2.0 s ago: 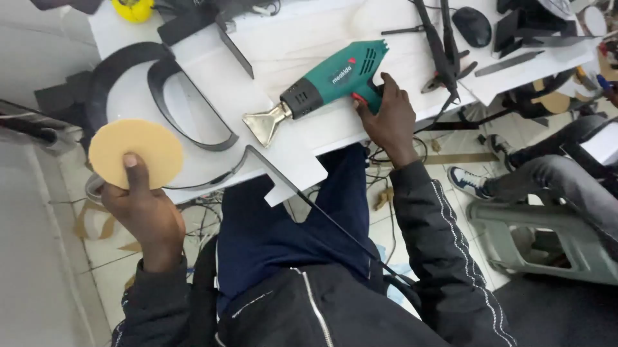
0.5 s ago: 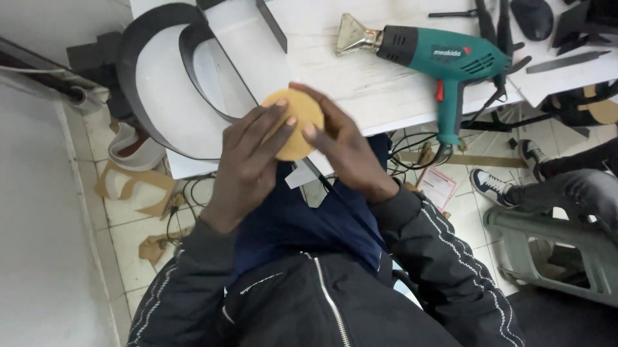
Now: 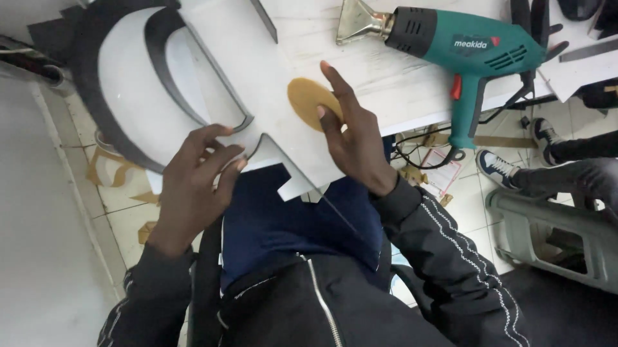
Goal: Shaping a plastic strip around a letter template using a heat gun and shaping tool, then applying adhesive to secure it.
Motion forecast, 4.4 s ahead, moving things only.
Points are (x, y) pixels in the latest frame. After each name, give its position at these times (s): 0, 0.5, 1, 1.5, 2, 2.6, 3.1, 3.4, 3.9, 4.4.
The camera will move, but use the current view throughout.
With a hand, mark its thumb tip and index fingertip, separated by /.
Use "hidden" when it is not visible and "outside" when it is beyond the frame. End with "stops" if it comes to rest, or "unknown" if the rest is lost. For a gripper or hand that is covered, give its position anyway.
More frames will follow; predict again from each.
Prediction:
tan round shaping disc: (314, 103) (282, 97) (279, 108) (265, 125) (266, 128) (267, 135) stops
white letter template with black edging: (239, 82) (242, 64) (239, 79) (243, 84) (238, 88) stops
left hand: (240, 157)/(242, 151) (244, 155)/(241, 134) (239, 154)/(243, 140) (245, 155)/(248, 149) (246, 153)/(252, 148) (240, 153)/(247, 150) (240, 154)/(246, 152) (241, 155)/(248, 148) (240, 155)/(250, 146) (234, 156)/(247, 150)
right hand: (322, 109)/(328, 68) (306, 116)/(288, 89) (290, 119)/(280, 81) (267, 143)/(256, 104) (274, 144)/(257, 107) (272, 157)/(261, 113) (270, 162)/(256, 116) (271, 167)/(258, 115) (269, 162)/(252, 116) (272, 160)/(254, 115)

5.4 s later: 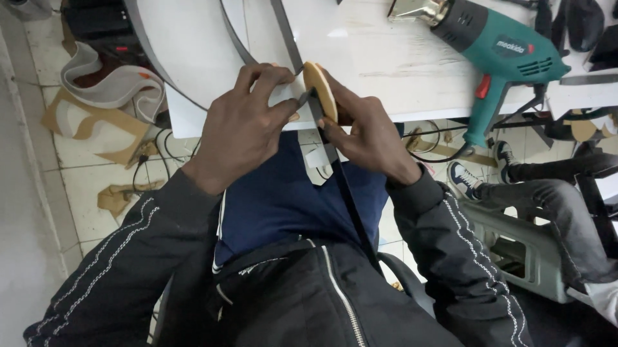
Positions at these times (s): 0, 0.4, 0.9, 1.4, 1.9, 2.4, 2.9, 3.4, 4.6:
left hand: (288, 108)/(295, 101) (280, 107)/(293, 100) (278, 111)/(303, 89) (282, 111)/(303, 86) (282, 107)/(303, 91) (285, 106)/(301, 91) (287, 109)/(300, 92) (285, 115)/(300, 98) (291, 114)/(303, 94)
right hand: (319, 122)/(318, 64) (316, 123)/(319, 68) (316, 126)/(319, 68) (316, 126)/(318, 69) (318, 129)/(320, 72) (317, 127)/(319, 70) (315, 127)/(320, 68) (319, 128)/(321, 69) (322, 130)/(322, 78)

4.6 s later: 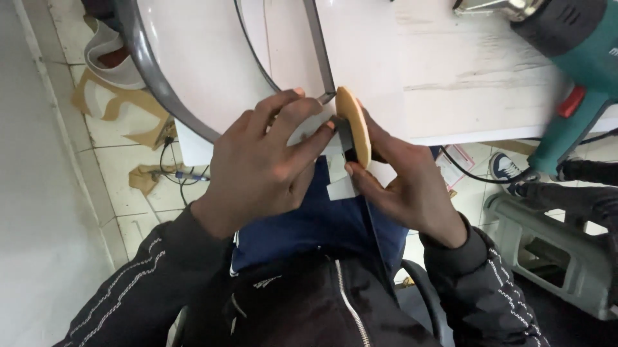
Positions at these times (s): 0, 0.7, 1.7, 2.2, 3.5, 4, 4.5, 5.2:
tan round shaping disc: (354, 126) (362, 136) (371, 152) (371, 145) (352, 135) stops
white letter template with black edging: (334, 48) (330, 30) (332, 27) (325, 18) (331, 56) (327, 41) stops
long black plastic strip: (342, 124) (343, 128) (344, 133) stops
left hand: (312, 147)/(328, 124) (313, 134)/(318, 126) (319, 126)/(317, 123) (311, 132)/(310, 135) (303, 144)/(318, 136) (300, 146)/(331, 128) (307, 150)/(333, 139) (306, 149)/(330, 136)
right hand: (350, 167)/(354, 105) (354, 172)/(358, 116) (359, 183)/(368, 140) (358, 181)/(368, 135) (342, 178)/(348, 110) (341, 173)/(346, 106) (346, 175)/(349, 109) (347, 178)/(346, 111)

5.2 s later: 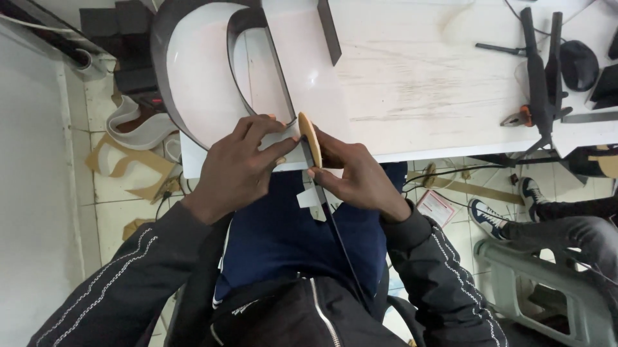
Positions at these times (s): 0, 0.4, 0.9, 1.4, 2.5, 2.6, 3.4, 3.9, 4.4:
tan round shaping disc: (310, 140) (311, 140) (312, 141) (311, 139) (314, 130) stops

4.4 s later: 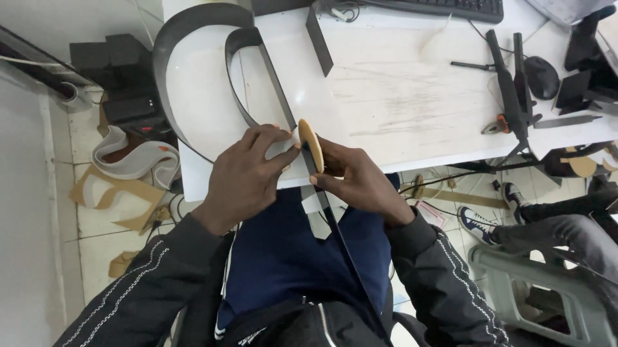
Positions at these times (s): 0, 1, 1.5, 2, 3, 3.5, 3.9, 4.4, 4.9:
tan round shaping disc: (311, 146) (376, 107) stops
small white glue bottle: (436, 46) (436, 46) (436, 46) (436, 46) (436, 46) (427, 94) (396, 138) (374, 150) (374, 151)
white letter template with black edging: (289, 89) (289, 86) (294, 86) (292, 87) (288, 85) (292, 87) (306, 84) stops
long black plastic strip: (305, 147) (308, 145) (313, 144) (313, 144) (304, 144) (308, 144) (317, 141) (310, 143) (309, 144)
left hand: (284, 161)/(298, 155) (288, 161)/(301, 152) (299, 167)/(306, 151) (335, 204)/(324, 179) (337, 195)/(318, 182) (340, 194)/(321, 178) (349, 199)/(331, 171) (339, 202)/(310, 177) (338, 202)/(311, 179)
right hand: (314, 181)/(307, 133) (383, 117)/(388, 100) (321, 169)/(318, 147) (324, 171)/(319, 158) (409, 78)/(429, 52) (420, 96)/(428, 86) (394, 144)/(401, 131) (367, 156)/(371, 140) (368, 156)/(371, 140)

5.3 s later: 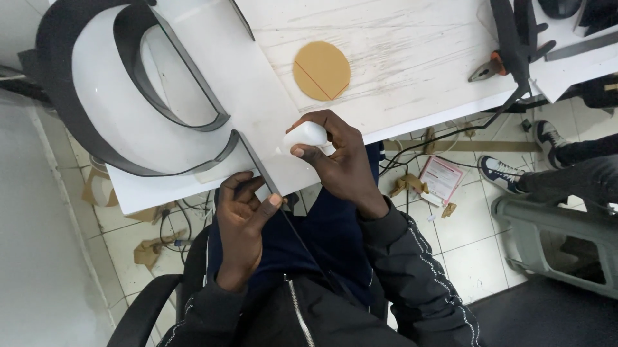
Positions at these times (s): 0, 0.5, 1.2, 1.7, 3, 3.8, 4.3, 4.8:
small white glue bottle: (304, 137) (303, 133) (294, 122) (289, 116) (304, 155) (318, 141) (357, 62) (359, 69)
white letter template with black edging: (208, 66) (210, 64) (210, 64) (210, 64) (205, 76) (206, 79) (205, 78) (215, 78)
long black plastic strip: (236, 133) (236, 133) (236, 134) (237, 133) (238, 129) (236, 128) (237, 127) (247, 125)
left hand: (277, 195)/(251, 171) (277, 197)/(249, 171) (275, 195)/(248, 171) (278, 195)/(250, 171) (278, 194)/(245, 173) (278, 192)/(260, 180) (280, 194)/(262, 181) (269, 186)/(270, 176)
right hand: (293, 145)/(296, 126) (291, 145)/(295, 126) (282, 132)/(289, 113) (275, 126)/(283, 107) (302, 161)/(312, 141) (311, 152)/(331, 123) (347, 61)/(359, 44) (324, 142)/(326, 132)

